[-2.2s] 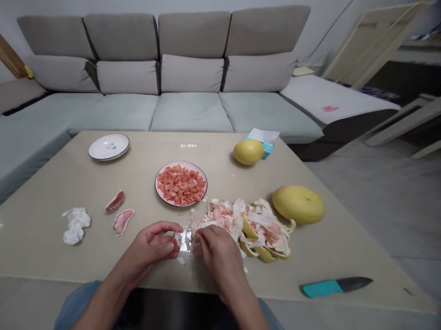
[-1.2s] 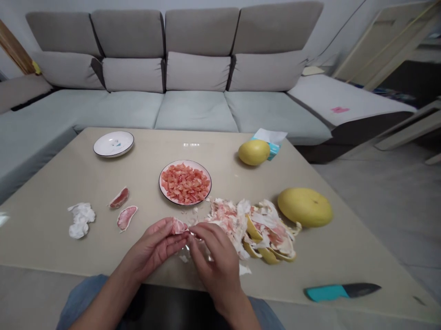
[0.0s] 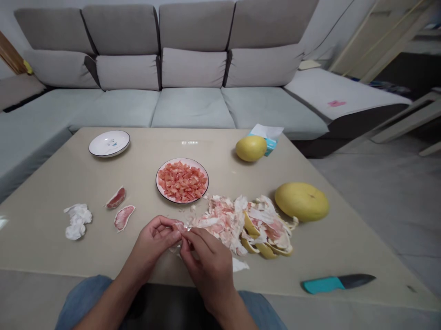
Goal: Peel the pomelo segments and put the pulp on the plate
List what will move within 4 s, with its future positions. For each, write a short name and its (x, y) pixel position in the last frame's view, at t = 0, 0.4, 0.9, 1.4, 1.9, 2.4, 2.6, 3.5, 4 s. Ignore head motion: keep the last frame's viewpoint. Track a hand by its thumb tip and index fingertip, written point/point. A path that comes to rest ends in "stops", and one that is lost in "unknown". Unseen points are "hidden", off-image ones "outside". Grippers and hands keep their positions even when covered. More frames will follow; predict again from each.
left hand: (181, 231)/(177, 226) (187, 236)/(180, 227) (180, 234)/(180, 226) (182, 241)/(179, 229) (180, 232)/(181, 224) (181, 232)/(179, 229) (178, 232)/(178, 234) (180, 231)/(183, 230) (179, 229)/(185, 233)
right hand: (189, 238)/(179, 233) (189, 240)/(179, 241) (187, 239)/(179, 231) (187, 240)/(180, 238) (188, 239)/(182, 231) (184, 240)/(181, 239) (180, 245)/(181, 248) (187, 239)/(179, 233) (187, 239)/(182, 237)

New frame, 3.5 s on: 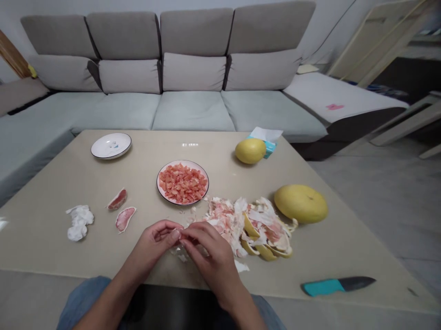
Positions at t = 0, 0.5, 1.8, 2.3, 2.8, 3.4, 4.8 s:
left hand: (181, 232)/(184, 231) (180, 230)/(185, 234) (176, 224)/(178, 231) (179, 227)/(180, 239) (174, 223)/(179, 234) (180, 229)/(181, 227) (177, 234)/(182, 233)
right hand: (187, 240)/(180, 234) (188, 239)/(182, 238) (196, 233)/(190, 221) (191, 238)/(185, 237) (193, 239)/(187, 242) (182, 238)/(185, 225) (188, 239)/(188, 242)

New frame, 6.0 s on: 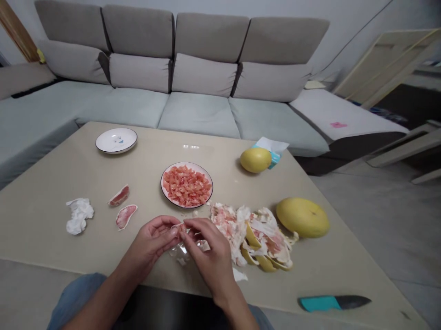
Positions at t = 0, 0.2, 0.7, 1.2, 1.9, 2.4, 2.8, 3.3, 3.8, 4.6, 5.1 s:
pink pomelo segment: (181, 230) (180, 233) (182, 237) (181, 240) (169, 219) (181, 227) (184, 231) (183, 236) (183, 239) (180, 236) (180, 240)
left hand: (179, 229)/(178, 224) (179, 230)/(180, 225) (180, 233)/(183, 229) (178, 238)/(182, 234) (168, 219)/(167, 215) (180, 229)/(177, 222) (183, 233)/(180, 227) (188, 237)/(185, 229) (186, 241)/(186, 236) (182, 234)/(179, 228) (183, 242)/(183, 236)
right hand: (184, 232)/(183, 223) (188, 232)/(183, 225) (190, 230)/(183, 232) (195, 232)/(188, 239) (199, 206)/(196, 194) (186, 231)/(181, 230) (187, 234)/(183, 236) (189, 241)/(184, 244) (184, 246)/(184, 248) (188, 239)/(181, 239) (185, 248)/(182, 249)

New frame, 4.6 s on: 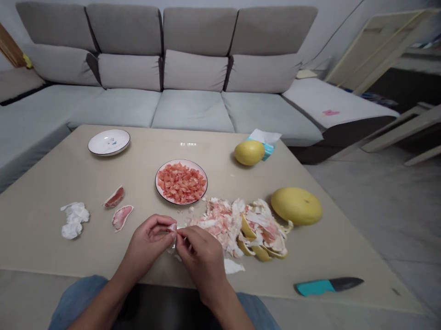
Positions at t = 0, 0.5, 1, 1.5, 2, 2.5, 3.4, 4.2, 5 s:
pink pomelo segment: (174, 233) (174, 237) (173, 237) (176, 236) (176, 235) (171, 224) (177, 232) (173, 233) (174, 231)
left hand: (175, 231)/(173, 225) (177, 239)/(177, 232) (175, 238)/(177, 232) (170, 235)/(179, 233) (173, 236)/(182, 233) (166, 223)/(169, 226) (170, 234)/(178, 235) (173, 229)/(172, 232) (173, 231)/(174, 223)
right hand: (181, 235)/(175, 236) (180, 244)/(176, 245) (177, 240)/(175, 243) (181, 233)/(175, 233) (181, 234)/(176, 235) (182, 229)/(178, 230) (178, 232)/(173, 224) (181, 231)/(177, 224) (182, 234)/(174, 227)

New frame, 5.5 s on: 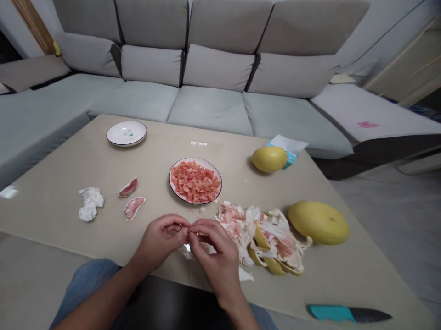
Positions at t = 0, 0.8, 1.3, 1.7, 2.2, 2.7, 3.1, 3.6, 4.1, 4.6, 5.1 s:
pink pomelo segment: (188, 231) (190, 229) (192, 232) (192, 233) (179, 211) (184, 219) (188, 223) (191, 229) (194, 230) (194, 235) (187, 228)
left hand: (189, 230)/(190, 228) (187, 226)/(189, 223) (190, 230)/(190, 225) (190, 229)/(190, 226) (177, 213)/(178, 205) (185, 223)/(185, 214) (187, 229)/(189, 216) (188, 230)/(195, 224) (188, 235)/(199, 227) (190, 236)/(193, 232) (188, 227)/(188, 222)
right hand: (195, 234)/(189, 233) (193, 229)/(194, 224) (197, 228)/(194, 226) (194, 228)/(193, 227) (202, 195)/(200, 180) (189, 220)/(185, 217) (200, 228)/(193, 224) (201, 233)/(193, 231) (199, 235)/(194, 238) (194, 233)/(193, 238) (195, 235)/(186, 227)

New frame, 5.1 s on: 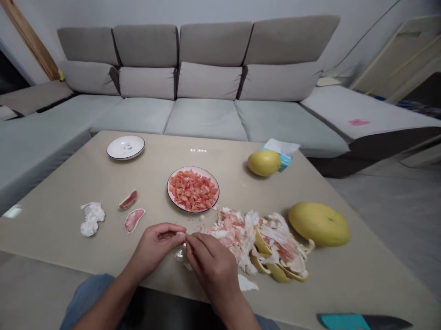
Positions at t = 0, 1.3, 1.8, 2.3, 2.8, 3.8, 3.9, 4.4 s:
pink pomelo segment: (184, 237) (189, 244) (187, 238) (188, 238) (191, 236) (193, 233) (191, 231) (186, 236)
left hand: (185, 236)/(186, 231) (189, 245)/(190, 241) (180, 234)/(182, 227) (190, 242)/(188, 235) (182, 232)/(180, 231) (188, 236)/(187, 229) (186, 234)/(187, 229) (186, 238)/(187, 230)
right hand: (192, 243)/(183, 236) (191, 238)/(192, 246) (196, 232)/(196, 242) (190, 235)/(189, 242) (195, 229)/(194, 238) (204, 222)/(196, 233) (198, 225)/(194, 227) (187, 237)/(191, 222)

